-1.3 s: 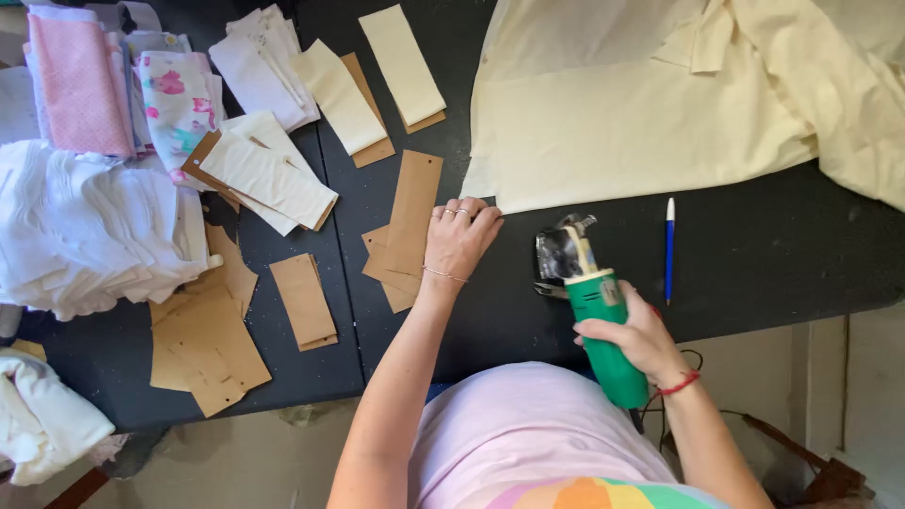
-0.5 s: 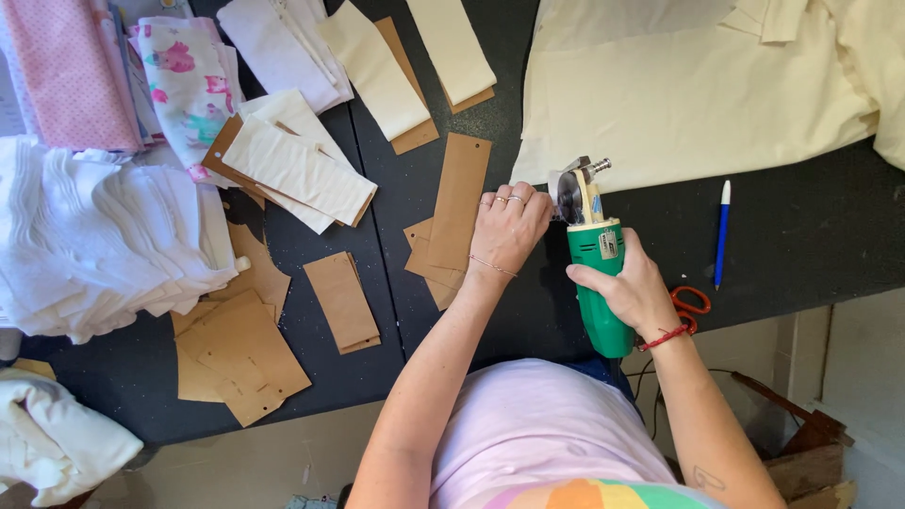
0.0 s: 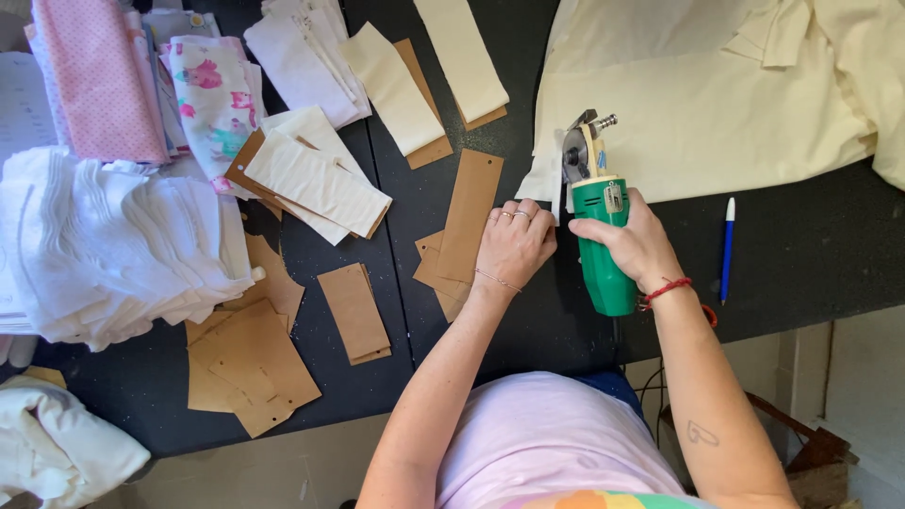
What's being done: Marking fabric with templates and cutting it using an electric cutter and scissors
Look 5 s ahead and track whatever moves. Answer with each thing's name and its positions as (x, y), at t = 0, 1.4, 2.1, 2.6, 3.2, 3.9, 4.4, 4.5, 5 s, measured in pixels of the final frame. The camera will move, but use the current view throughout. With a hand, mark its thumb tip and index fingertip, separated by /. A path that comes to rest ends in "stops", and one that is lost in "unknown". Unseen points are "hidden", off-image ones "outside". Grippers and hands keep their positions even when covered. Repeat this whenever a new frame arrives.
green electric rotary cutter: (598, 219) (671, 300) (659, 260) (655, 197) (653, 123) (693, 45) (656, 42) (651, 42) (794, 205)
large cream fabric: (707, 96) (758, 98) (730, 94) (736, 71) (749, 57) (754, 77) stops
cream fabric strip: hidden hidden hidden hidden (582, 142) (590, 140) (589, 143) (589, 145) (595, 232)
left hand: (548, 224)/(543, 225) (589, 238)/(602, 205) (592, 240)/(601, 205) (591, 239)/(600, 203) (591, 235)/(600, 211) (592, 227)/(598, 207) (590, 227)/(598, 208) (592, 228)/(602, 207) (598, 251)/(606, 239)
right hand: (566, 225)/(602, 204) (643, 314)/(665, 282) (623, 263)/(653, 241) (609, 201)/(642, 184) (606, 143)/(635, 121) (713, 86)/(684, 52) (679, 80)/(645, 44) (670, 83)/(642, 51) (764, 246)/(811, 202)

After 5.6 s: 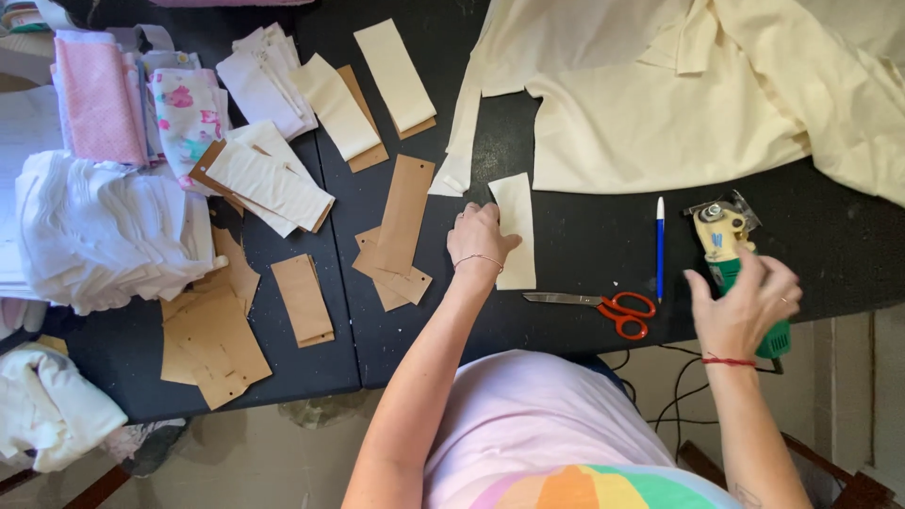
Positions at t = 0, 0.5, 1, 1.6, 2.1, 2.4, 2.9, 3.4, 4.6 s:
red-handled scissors: (600, 304) (601, 303) (592, 303) (541, 319) (541, 295) (546, 283) (569, 263) (584, 267) (575, 291)
cream fabric strip: (515, 230) (488, 224) (476, 211) (480, 214) (491, 225) (507, 231) (505, 244) (418, 192) (378, 192)
long brown cardboard template: (403, 213) (403, 213) (403, 213) (403, 213) (403, 213) (403, 213) (403, 213) (400, 256) (354, 174)
left hand: (519, 238)/(495, 225) (473, 221)/(482, 216) (461, 213)/(471, 200) (474, 218)/(474, 203) (500, 235)/(491, 205) (514, 245)/(499, 206) (517, 261)/(504, 220) (425, 230)/(404, 218) (345, 221)/(341, 207)
right hand: (690, 274)/(739, 250) (631, 337)/(619, 301) (586, 352)/(588, 326) (570, 366)/(526, 344) (571, 354)/(527, 323) (593, 343)/(527, 310) (581, 317)/(548, 293) (577, 308)/(564, 295) (552, 327)/(567, 310)

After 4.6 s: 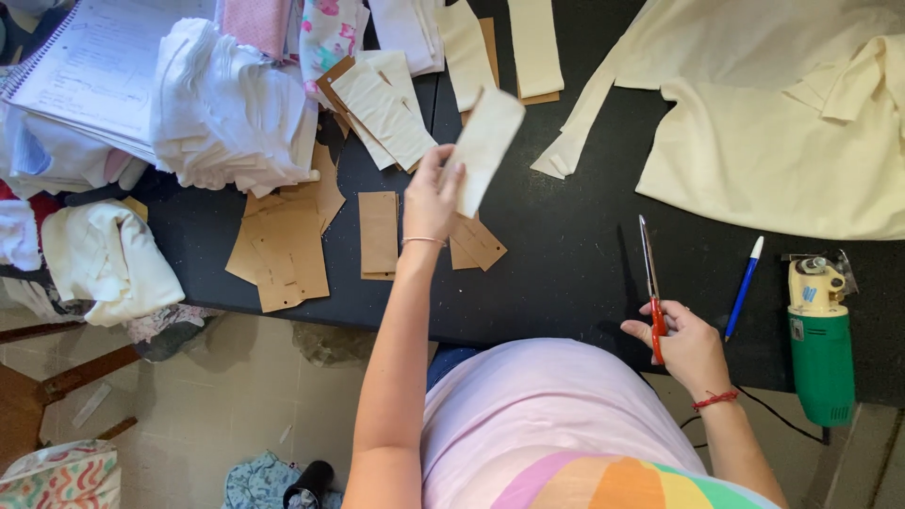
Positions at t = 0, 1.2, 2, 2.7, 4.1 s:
red-handled scissors: (655, 300) (657, 322) stops
blue pen with white cap: (744, 288) (770, 270) (673, 287) (587, 268) (696, 137)
large cream fabric: (771, 120) (860, 122) (817, 120) stops
cream fabric strip: (482, 150) (386, 124) stops
long brown cardboard template: (468, 124) (399, 186) stops
narrow brown cardboard template: (378, 233) (378, 233) (373, 229) (441, 282) (656, 154)
plain brown cardboard template: hidden hidden hidden (356, 231) (381, 222)
left hand: (461, 164)/(457, 150) (656, 191)/(646, 173) (402, 259)/(398, 263) (396, 268)/(405, 276) (434, 230)/(432, 213)
right hand: (625, 326)/(642, 315) (726, 309)/(742, 299) (624, 264)/(622, 281) (556, 253)/(536, 258) (670, 163)/(684, 153)

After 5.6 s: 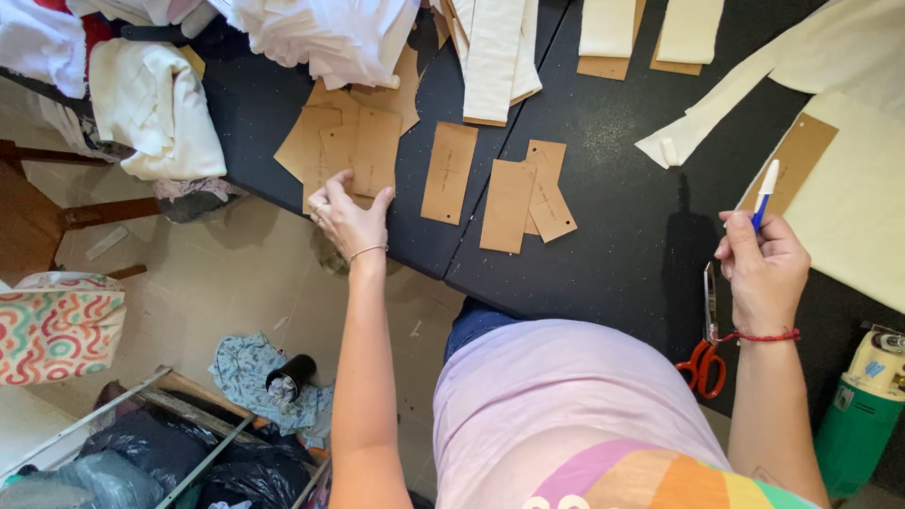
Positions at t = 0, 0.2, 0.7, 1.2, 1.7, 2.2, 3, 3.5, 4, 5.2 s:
blue pen with white cap: (762, 202) (759, 205) (746, 207) (769, 218) (859, 155) (848, 159) (849, 162) outside outside (879, 294)
short brown cardboard template: (375, 151) (421, 168) (428, 177) stops
wide brown cardboard template: (339, 156) (339, 156) (358, 166) (744, 192) (849, 151) (845, 145) (835, 154) (828, 157) (817, 161) (790, 167)
left hand: (389, 192)/(351, 177) (423, 207)/(391, 191) (381, 203)/(333, 183) (672, 212)/(669, 209) (777, 152)/(804, 140) (761, 201)/(827, 160) (758, 220)/(818, 169) (782, 217)/(818, 157) (772, 200)/(811, 163) (754, 215)/(827, 147)
right hand: (734, 213)/(727, 218) (731, 216)/(723, 220) (717, 218)/(714, 221) (715, 225)/(728, 215) (818, 171)/(844, 164) (814, 173)/(837, 166) (812, 179)/(837, 168) outside (891, 106)/(889, 111) (860, 257)/(873, 245)

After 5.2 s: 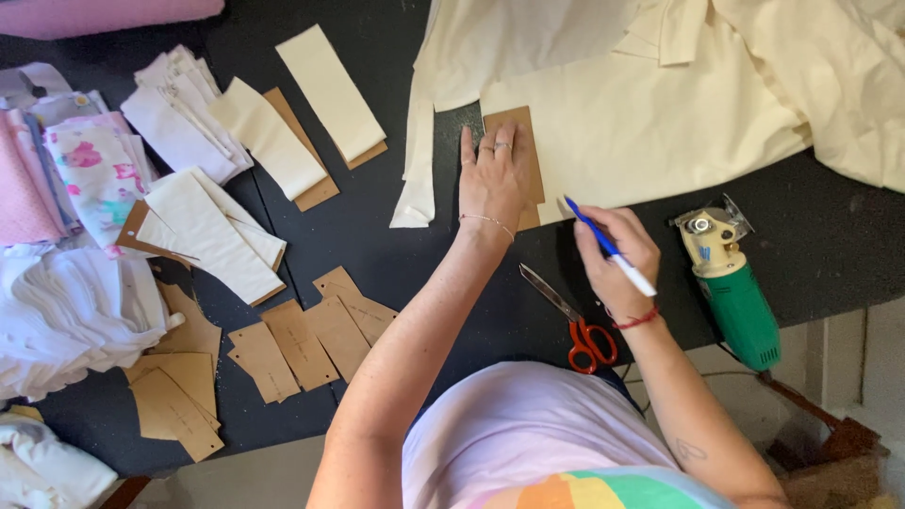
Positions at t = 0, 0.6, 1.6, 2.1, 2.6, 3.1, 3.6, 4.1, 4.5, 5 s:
green electric rotary cutter: (731, 287) (728, 287) (595, 307) (591, 294) (575, 258) (558, 197) (615, 141) (608, 81) (556, 86) (600, 163)
blue pen with white cap: (609, 246) (604, 268) stops
cream fabric strip: hidden hidden hidden hidden hidden (499, 172) (502, 169) (498, 173) (498, 179) (468, 290)
narrow brown cardboard template: (527, 218) (527, 218) (456, 208) stops
wide brown cardboard template: (515, 156) (410, 224) (372, 245) stops
left hand: (523, 205)/(520, 129) (408, 285)/(422, 262) (486, 283)/(490, 262) (503, 256)/(515, 233) (502, 258)/(514, 233) (499, 258)/(512, 234) (501, 259)/(507, 236) (492, 256)/(503, 235) (493, 257)/(504, 237) (474, 313)/(467, 316)
right hand: (581, 223)/(580, 208) (701, 281)/(750, 267) (560, 328)/(590, 300) (547, 307)/(580, 287) (513, 275)/(548, 258) (492, 216)/(529, 201) (605, 177)/(601, 139) (623, 118)/(600, 88) (581, 119)/(549, 88) (595, 206)/(616, 149)

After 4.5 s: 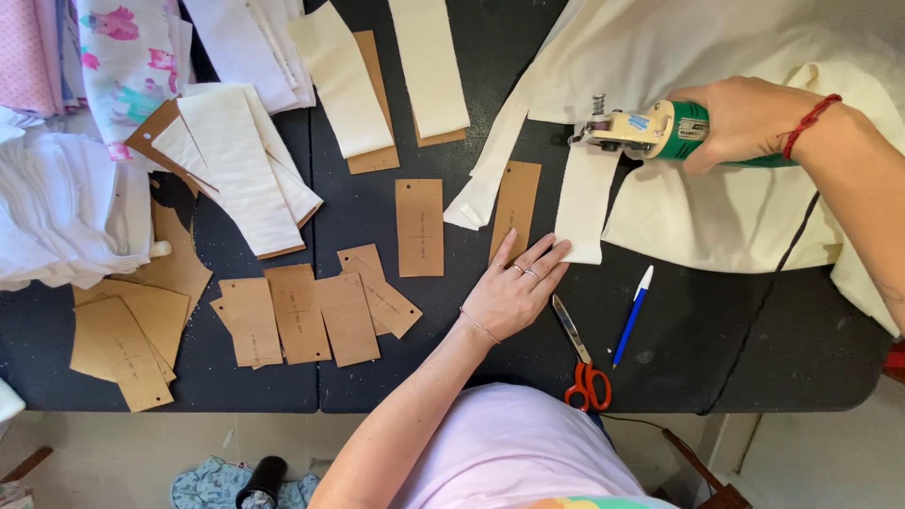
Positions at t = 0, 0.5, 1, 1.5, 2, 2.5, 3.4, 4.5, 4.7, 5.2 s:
green electric rotary cutter: (676, 131) (691, 219) (704, 345) (709, 363) stops
red-handled scissors: (583, 359) (583, 359) (583, 359) (589, 356) (578, 502) outside (595, 418) (581, 368) (572, 365) (505, 314)
cream fabric strip: (584, 202) (549, 316) (497, 385) (461, 427) (447, 436) (469, 483) (518, 426) (518, 257) (346, 207) (217, 196)
narrow brown cardboard template: (515, 212) (515, 212) (515, 212) (515, 212) (515, 212) (515, 212) (515, 212) (534, 203) (350, 121) (164, 117)
left hand: (551, 278)/(570, 262) (548, 338)/(543, 341) (494, 373)/(483, 363) (478, 410)/(470, 371) (459, 418)/(454, 371) (480, 470)/(490, 409) (533, 418)/(538, 394) (500, 254)/(495, 240) (312, 222)/(323, 203) (339, 241)/(300, 201)
right hand: (692, 172)/(660, 129) (670, 260)/(705, 211) (673, 364)/(738, 361) (587, 406)/(597, 369) outside outside/(534, 501) (612, 492)/(574, 431) (560, 408)/(569, 382) (552, 405)/(563, 382) (520, 353)/(516, 319)

